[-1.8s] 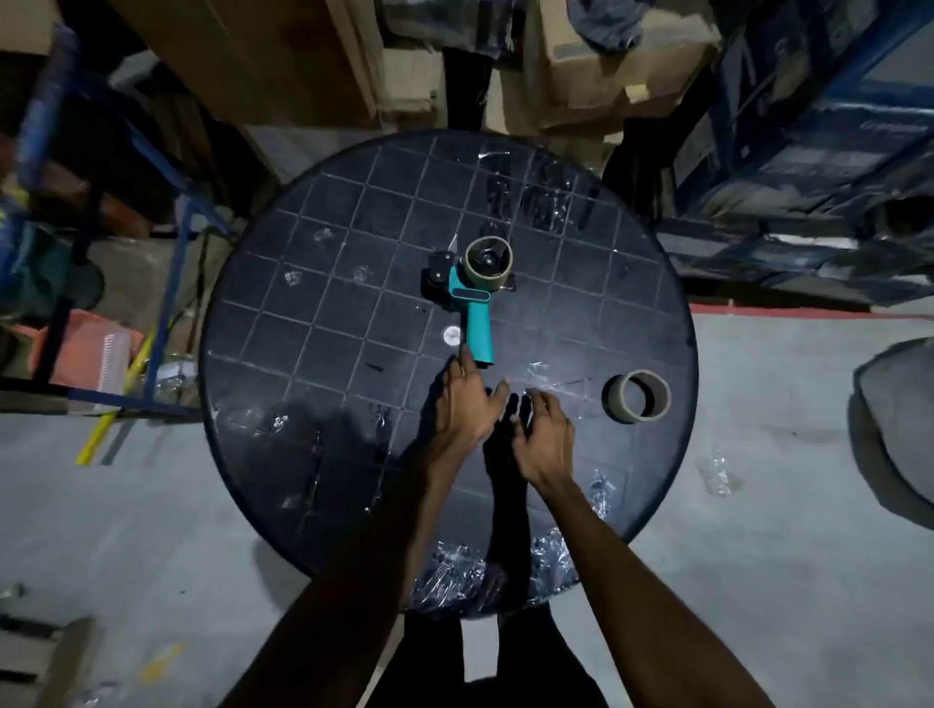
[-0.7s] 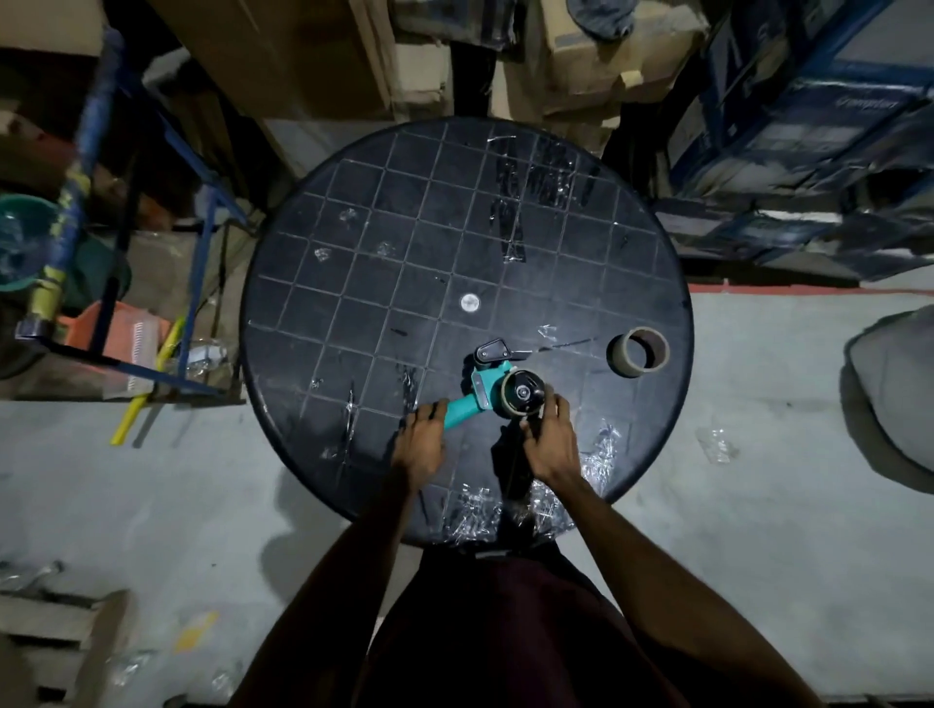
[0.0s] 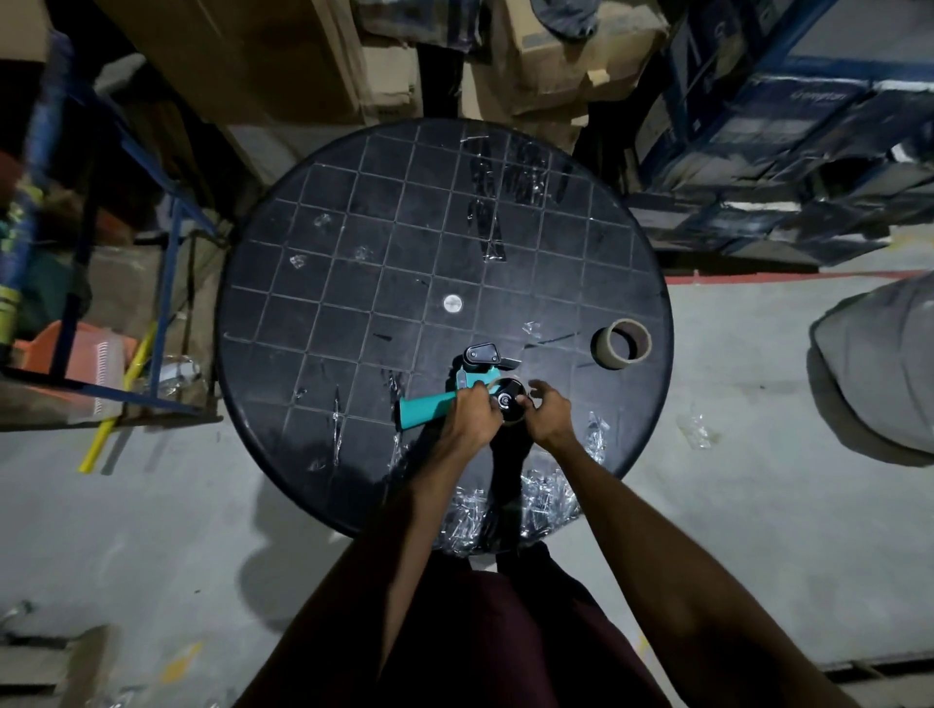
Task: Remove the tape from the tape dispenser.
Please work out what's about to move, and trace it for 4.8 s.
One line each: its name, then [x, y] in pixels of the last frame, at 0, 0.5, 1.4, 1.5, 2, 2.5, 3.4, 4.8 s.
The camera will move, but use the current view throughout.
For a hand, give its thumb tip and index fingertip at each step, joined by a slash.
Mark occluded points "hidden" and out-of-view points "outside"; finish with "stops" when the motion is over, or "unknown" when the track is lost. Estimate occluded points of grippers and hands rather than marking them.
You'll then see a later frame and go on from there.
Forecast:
left hand: [490, 401]/[486, 402] [494, 395]/[491, 390] [501, 395]/[490, 394] [481, 390]/[477, 374] [465, 403]/[492, 343] stops
right hand: [523, 399]/[530, 388] [516, 397]/[517, 396] [513, 394]/[520, 392] [513, 394]/[527, 386] [489, 421]/[501, 376] [483, 430]/[493, 378] [488, 425]/[501, 372] [476, 418]/[520, 376]

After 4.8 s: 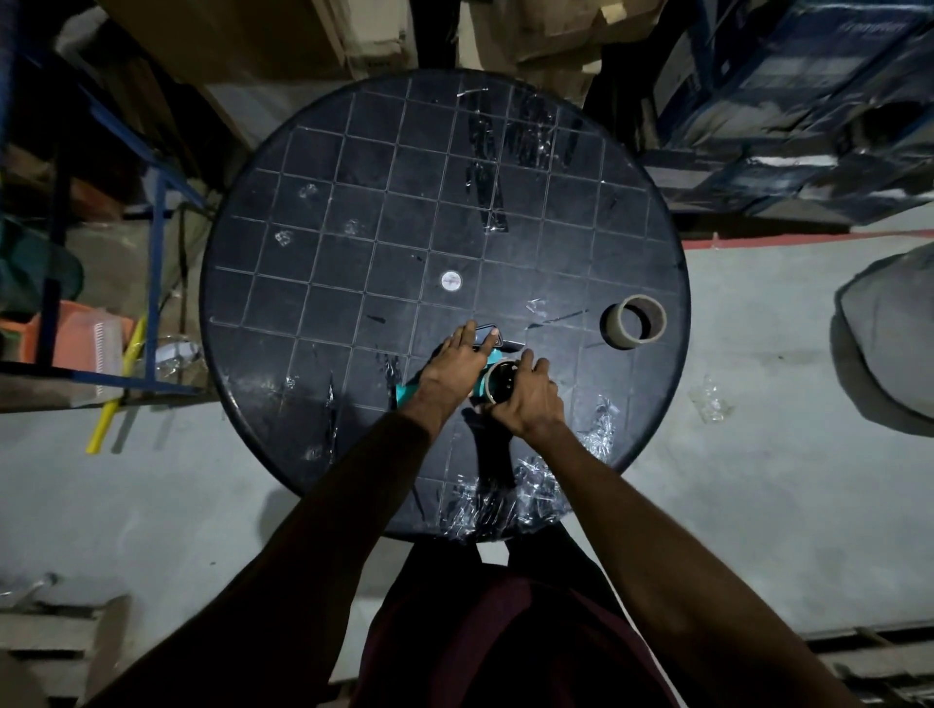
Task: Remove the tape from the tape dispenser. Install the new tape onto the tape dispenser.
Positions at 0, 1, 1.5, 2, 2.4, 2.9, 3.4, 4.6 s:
thin brown tape roll: [504, 384] [516, 394] [537, 357] [417, 403] [329, 425] [277, 402] [274, 393] [274, 393]
left hand: [462, 383]/[491, 324] [463, 381]/[493, 324] [509, 375]/[508, 363] [398, 446]/[369, 415] [332, 488]/[272, 438] [273, 448]/[230, 401] [293, 417]/[273, 382] [629, 362]/[616, 333]
right hand: [475, 408]/[523, 361] [490, 415]/[530, 378] [530, 401]/[554, 333] [475, 437]/[437, 384] [378, 452]/[319, 404] [291, 417]/[267, 380] [332, 405]/[326, 369] [662, 364]/[676, 323]

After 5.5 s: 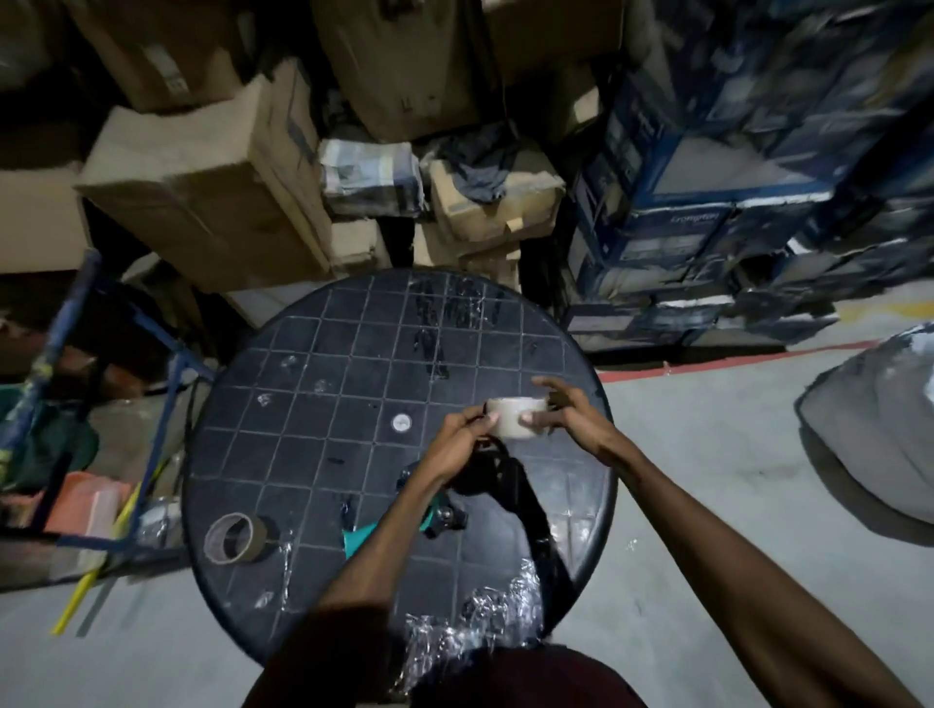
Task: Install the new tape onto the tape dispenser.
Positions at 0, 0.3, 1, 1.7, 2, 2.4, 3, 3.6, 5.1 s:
teal tape dispenser: [428, 517] [428, 517] [428, 517] [428, 517] [428, 517] [428, 517] [428, 517] [409, 496] [413, 459]
pale tape roll: [517, 416] [458, 379] [402, 400] [436, 423] [440, 466] [434, 507] [446, 513] [449, 512] [434, 441]
left hand: [495, 422]/[504, 416] [438, 374]/[450, 397] [367, 394]/[383, 389] [426, 428]/[428, 428] [435, 489]/[434, 464] [434, 547]/[436, 485] [432, 546]/[437, 473] [424, 532]/[433, 471] [418, 478]/[401, 419]
right hand: [526, 425]/[531, 387] [464, 373]/[467, 386] [404, 408]/[398, 401] [444, 415]/[441, 419] [452, 479]/[453, 451] [445, 537]/[439, 488] [461, 537]/[460, 482] [451, 542]/[460, 504] [438, 458]/[433, 415]

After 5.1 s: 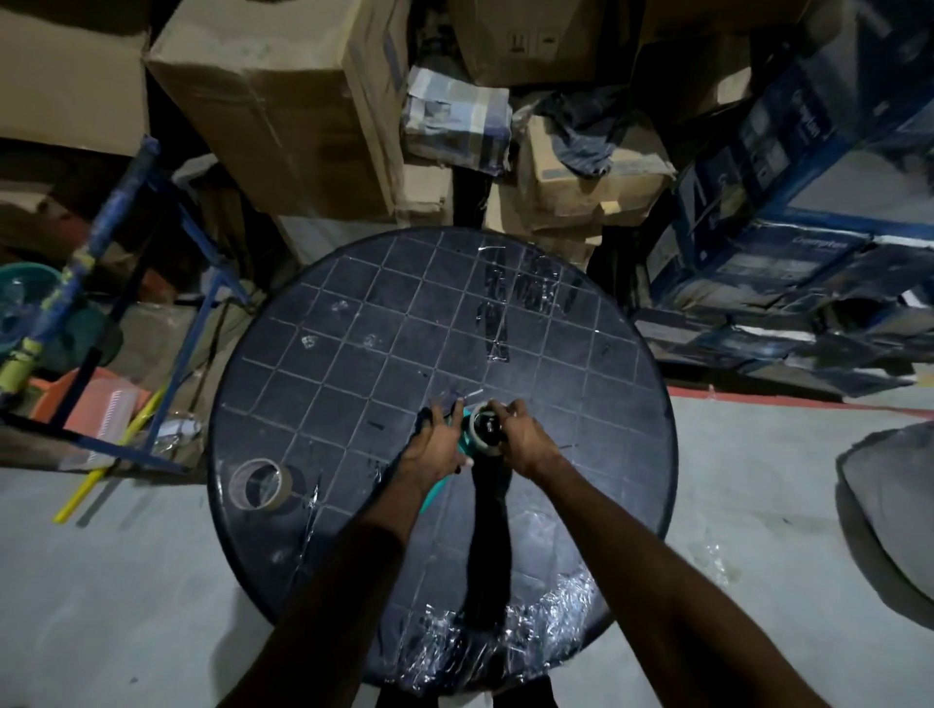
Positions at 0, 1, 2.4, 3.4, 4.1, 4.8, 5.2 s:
left hand: [467, 467]/[459, 399] [460, 454]/[465, 380] [458, 449]/[461, 379] [458, 447]/[461, 379] [457, 447]/[460, 379] [459, 446]/[459, 379] [475, 445]/[475, 384]
right hand: [495, 452]/[495, 403] [487, 443]/[479, 393] [488, 452]/[481, 390] [491, 451]/[486, 390] [487, 427]/[484, 395] [496, 450]/[486, 390] [483, 447]/[497, 384]

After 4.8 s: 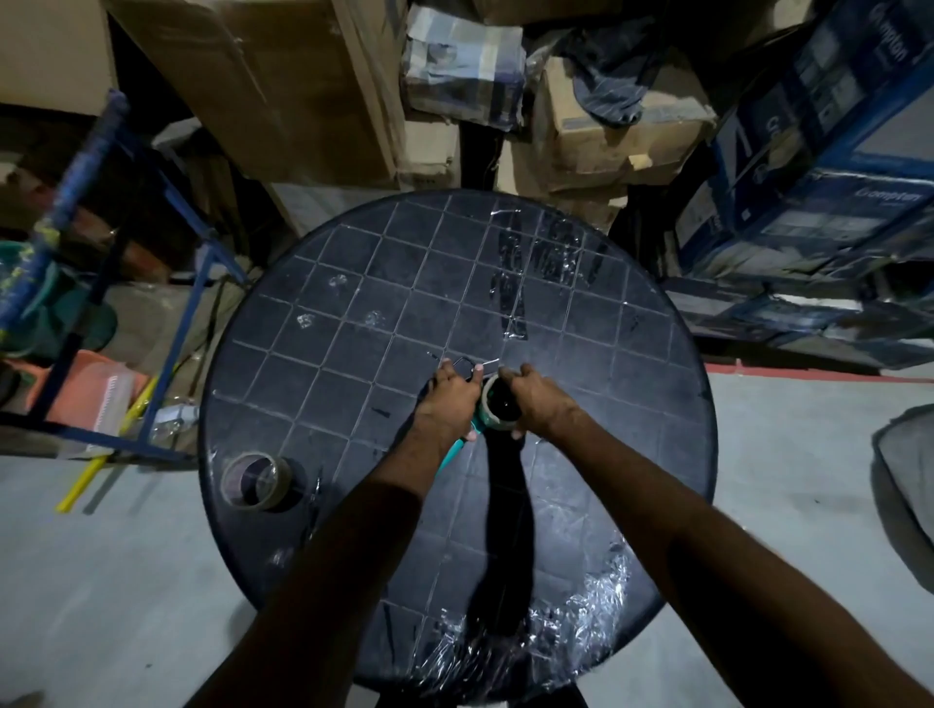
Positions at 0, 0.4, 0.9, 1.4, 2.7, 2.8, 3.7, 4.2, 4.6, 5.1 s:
teal tape dispenser: [471, 425] [464, 428] [481, 408] [479, 382] [462, 393] [463, 394] [447, 398] [447, 398] [455, 403] [455, 429]
left hand: [474, 436]/[472, 360] [493, 435]/[491, 366] [492, 421]/[490, 376] [480, 408]/[486, 375] [480, 419]/[502, 372] [482, 423]/[497, 372] [479, 474]/[478, 438] [469, 450]/[471, 398] [442, 421]/[456, 396] [415, 457]/[429, 446]
right hand: [516, 440]/[504, 372] [501, 437]/[516, 366] [506, 433]/[513, 375] [508, 433]/[518, 368] [510, 442]/[517, 389] [499, 440]/[511, 392] [510, 472]/[511, 418] [511, 465]/[511, 395] [508, 452]/[510, 398] [459, 474]/[481, 423]

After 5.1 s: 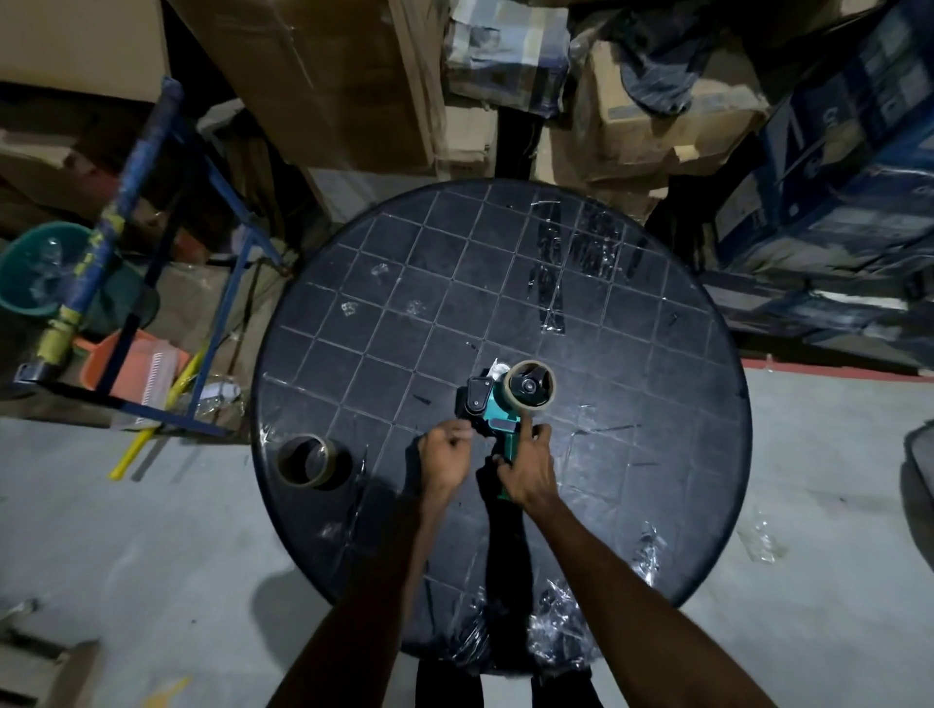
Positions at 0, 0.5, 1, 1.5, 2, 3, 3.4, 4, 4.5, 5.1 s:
teal tape dispenser: [501, 420] [524, 426] [581, 367] [631, 353] [792, 535] outside outside outside [776, 602] [650, 505]
pale tape roll: [527, 385] [540, 382] [586, 279] [628, 243] [737, 294] [716, 407] [714, 405] [710, 374] [705, 347] [613, 362]
left hand: [458, 444]/[471, 434] [485, 407]/[484, 380] [559, 334]/[551, 265] [599, 291]/[569, 254] [704, 400]/[622, 290] [704, 525]/[613, 361] [695, 501]/[592, 385] [656, 451]/[605, 403] [596, 396]/[598, 409] [568, 406]/[562, 413]
right hand: [498, 461]/[520, 414] [540, 458]/[548, 395] [593, 397]/[610, 299] [610, 380]/[647, 263] [695, 477]/[812, 331] [697, 611]/[827, 480] [703, 607]/[832, 477] [696, 570]/[798, 431] [696, 530]/[771, 392] [588, 492]/[631, 420]

